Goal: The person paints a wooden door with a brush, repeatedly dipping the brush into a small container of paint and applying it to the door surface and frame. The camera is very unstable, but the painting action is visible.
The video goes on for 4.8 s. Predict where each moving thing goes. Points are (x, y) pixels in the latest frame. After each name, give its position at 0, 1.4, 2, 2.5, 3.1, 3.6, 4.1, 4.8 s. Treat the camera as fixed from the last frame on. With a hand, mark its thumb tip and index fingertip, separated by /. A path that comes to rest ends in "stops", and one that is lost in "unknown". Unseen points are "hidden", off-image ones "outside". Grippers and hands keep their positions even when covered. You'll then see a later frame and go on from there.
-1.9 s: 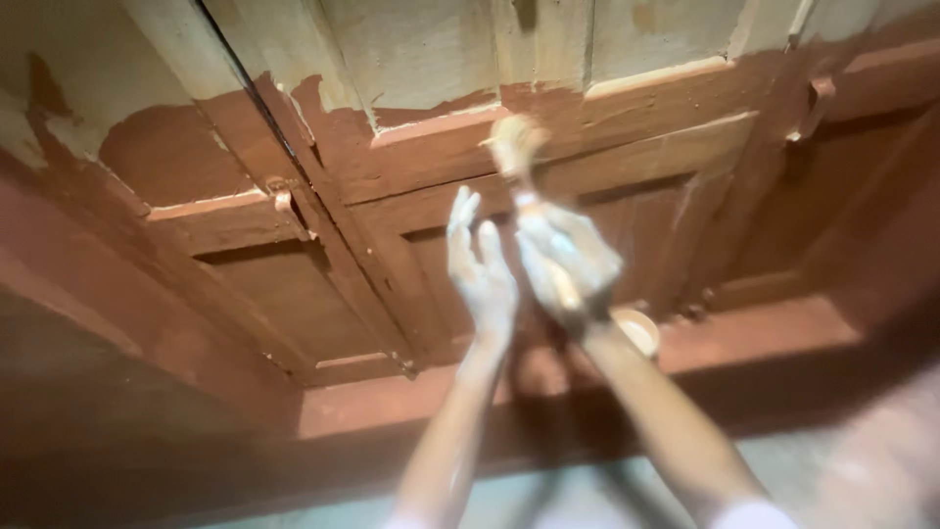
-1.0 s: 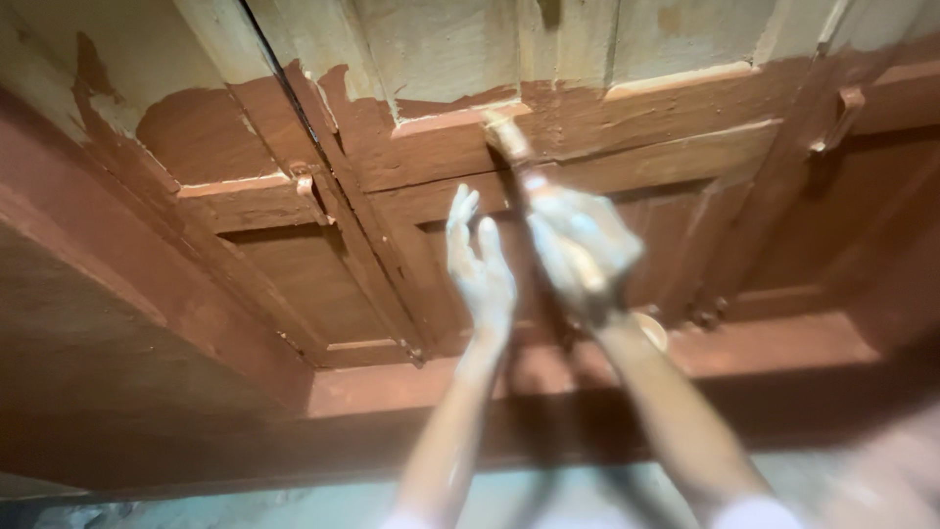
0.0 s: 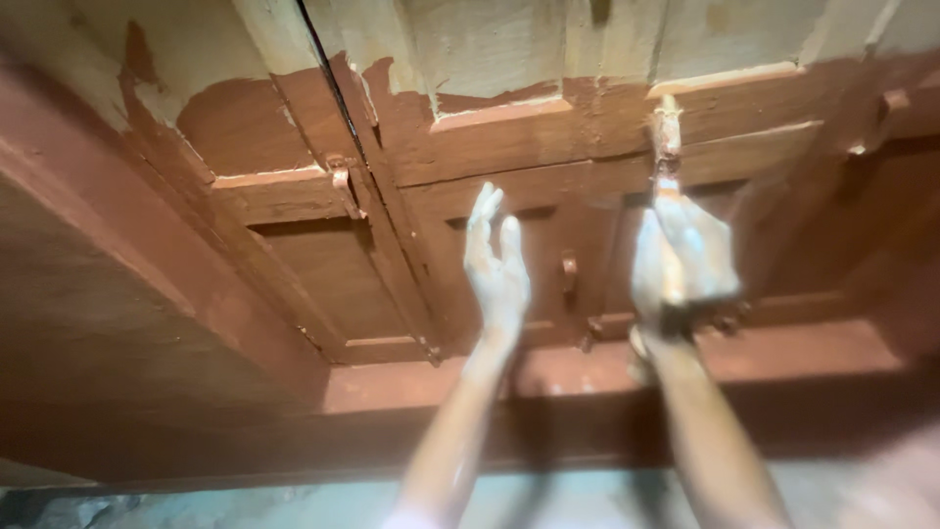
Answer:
wide paintbrush with wooden handle: (667, 176) (627, 177) (415, 210) (446, 197) (523, 203) (413, 212) (375, 208) (607, 293)
left hand: (508, 219)/(498, 195) (505, 232)/(492, 209) (394, 234)/(388, 209) (385, 236)/(379, 212) (387, 238)/(381, 216) (363, 241)/(357, 216) (355, 243)/(352, 221) (429, 316)/(431, 302)
right hand: (639, 198)/(652, 183) (617, 207)/(624, 196) (428, 242)/(427, 230) (442, 221)/(441, 214) (502, 222)/(507, 210) (416, 241)/(416, 231) (376, 240)/(373, 228) (618, 317)/(622, 313)

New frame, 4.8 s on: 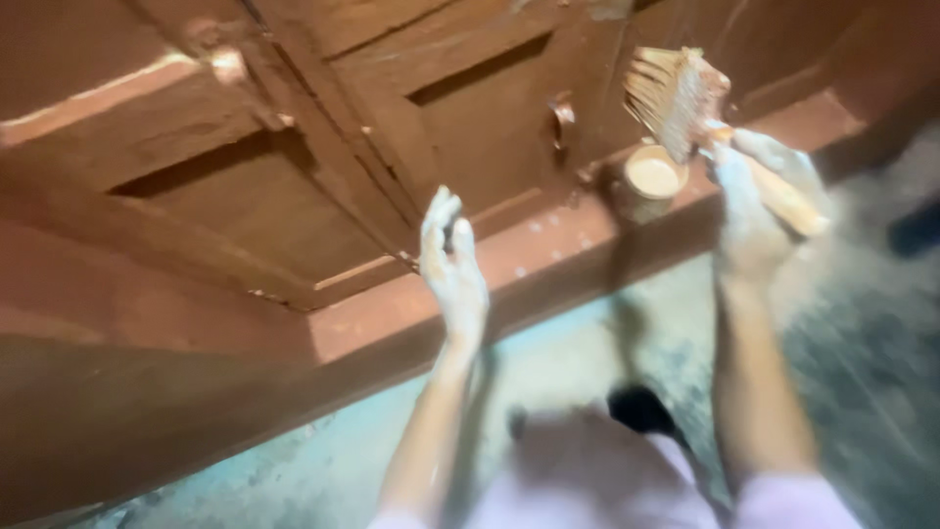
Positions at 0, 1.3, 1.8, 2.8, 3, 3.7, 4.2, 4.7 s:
wide paintbrush with wooden handle: (708, 129) (714, 155) (719, 202) (749, 212) (738, 221) (774, 207) (762, 213) (659, 180)
left hand: (463, 223)/(456, 204) (671, 230)/(657, 228) (643, 239)/(632, 234) (566, 292)/(564, 283) (566, 293)/(565, 287) (639, 292)/(632, 287) (606, 327)/(600, 322) (439, 350)/(436, 340)
right hand: (727, 157)/(734, 150) (717, 152)/(715, 148) (728, 225)/(720, 214) (786, 231)/(791, 222) (769, 231)/(764, 224) (785, 226)/(799, 211) (794, 230)/(798, 239) (706, 208)/(701, 207)

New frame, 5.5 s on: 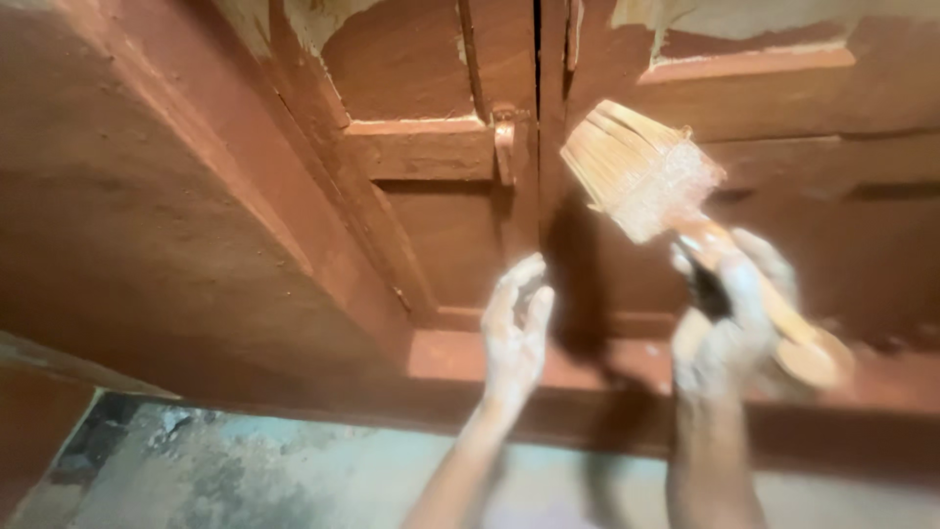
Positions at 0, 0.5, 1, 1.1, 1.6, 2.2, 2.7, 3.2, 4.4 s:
wide paintbrush with wooden handle: (679, 213) (733, 185) (662, 162) (718, 171) (542, 206) (592, 239) (694, 219) (936, 222) (577, 302)
left hand: (547, 293)/(539, 266) (560, 241)/(544, 212) (512, 216)/(506, 190) (499, 219)/(494, 191) (468, 232)/(470, 207) (508, 246)/(507, 223) (569, 237)/(562, 215) (623, 245)/(615, 222) (497, 260)/(492, 238)
right hand: (738, 261)/(749, 238) (711, 247)/(728, 232) (660, 219)/(677, 207) (692, 211)/(713, 200) (539, 259)/(533, 246) (611, 288)/(613, 265) (655, 282)/(665, 259) (788, 260)/(824, 230) (586, 350)/(570, 331)

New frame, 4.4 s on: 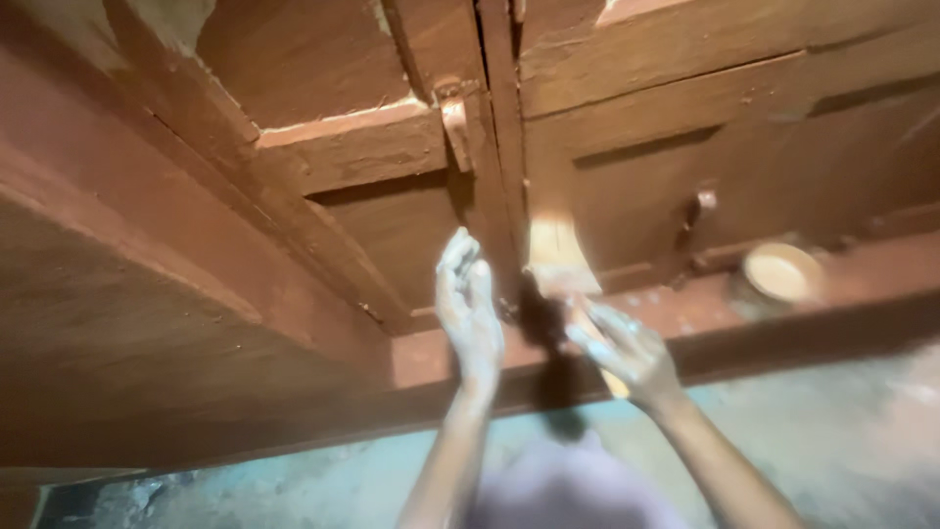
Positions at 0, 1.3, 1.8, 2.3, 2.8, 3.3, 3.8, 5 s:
wide paintbrush with wooden handle: (571, 291) (558, 273) (658, 339) outside outside outside (886, 273) (877, 325)
left hand: (480, 267)/(469, 242) (468, 328)/(464, 306) (545, 374)/(547, 376) (668, 384)/(671, 392) (768, 350)/(769, 355) (788, 314)/(783, 318) (809, 303)/(799, 317) (772, 338)/(769, 353)
right hand: (590, 339)/(573, 325) (562, 326)/(557, 319) (679, 378)/(678, 363) outside outside outside (890, 280)/(884, 272) (913, 375)/(893, 352)

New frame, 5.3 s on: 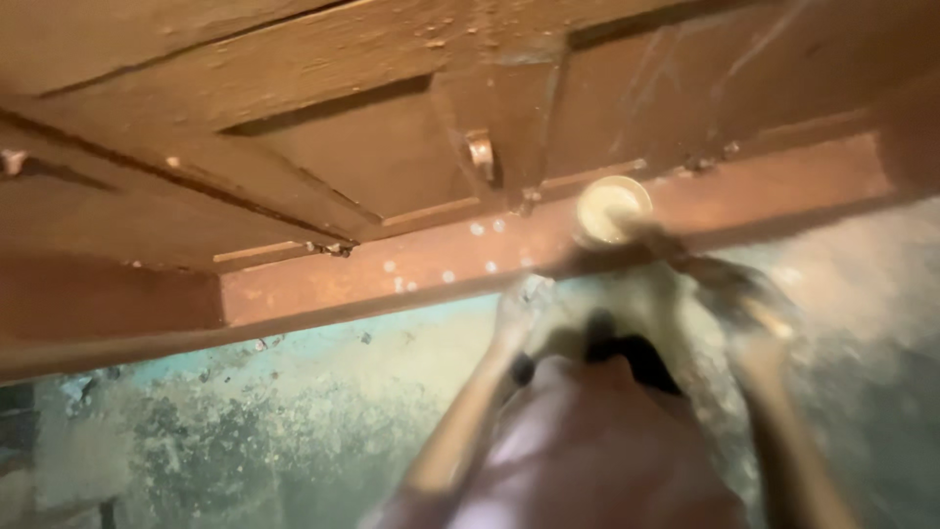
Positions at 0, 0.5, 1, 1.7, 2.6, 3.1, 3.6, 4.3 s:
wide paintbrush with wooden handle: (676, 253) (731, 254) (740, 259) (678, 267) (291, 209) outside outside outside
left hand: (548, 286)/(549, 293) (535, 307)/(536, 313) (526, 366)/(527, 369) (416, 397)/(424, 400) (176, 367)/(148, 339) outside outside outside
right hand: (719, 288)/(705, 276) (770, 264)/(761, 255) (772, 266)/(762, 261) (710, 285)/(703, 283) (383, 246)/(370, 205) (85, 258)/(45, 225) outside outside

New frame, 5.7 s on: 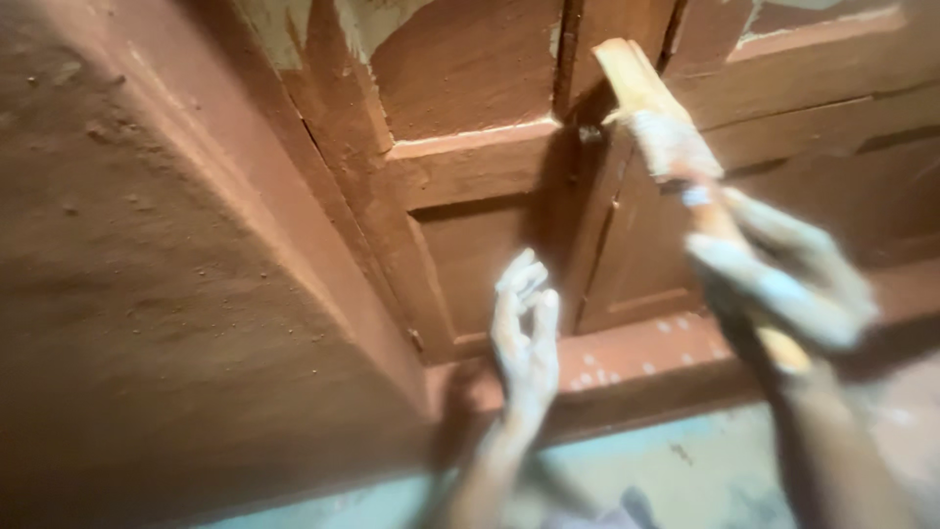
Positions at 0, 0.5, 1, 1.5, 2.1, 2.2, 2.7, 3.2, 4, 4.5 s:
wide paintbrush with wooden handle: (690, 182) (675, 281) (697, 256) (858, 192) (650, 320) (657, 308) (641, 303) (720, 265) (717, 299) (619, 337)
left hand: (548, 293)/(531, 260) (564, 316)/(543, 285) (641, 325)/(611, 294) (673, 317)/(646, 289) (563, 321)/(544, 296) (553, 329)/(537, 302) (553, 344)/(543, 317) (592, 335)/(573, 305) (615, 355)/(588, 326) (551, 345)/(526, 321)
right hand: (700, 277)/(707, 249) (695, 315)/(703, 299) (704, 309)/(705, 291) (802, 268)/(830, 244) (662, 360)/(662, 345) (676, 348)/(673, 331) (643, 344)/(641, 334) (717, 311)/(724, 300) (726, 335)/(730, 332) (641, 382)/(624, 369)

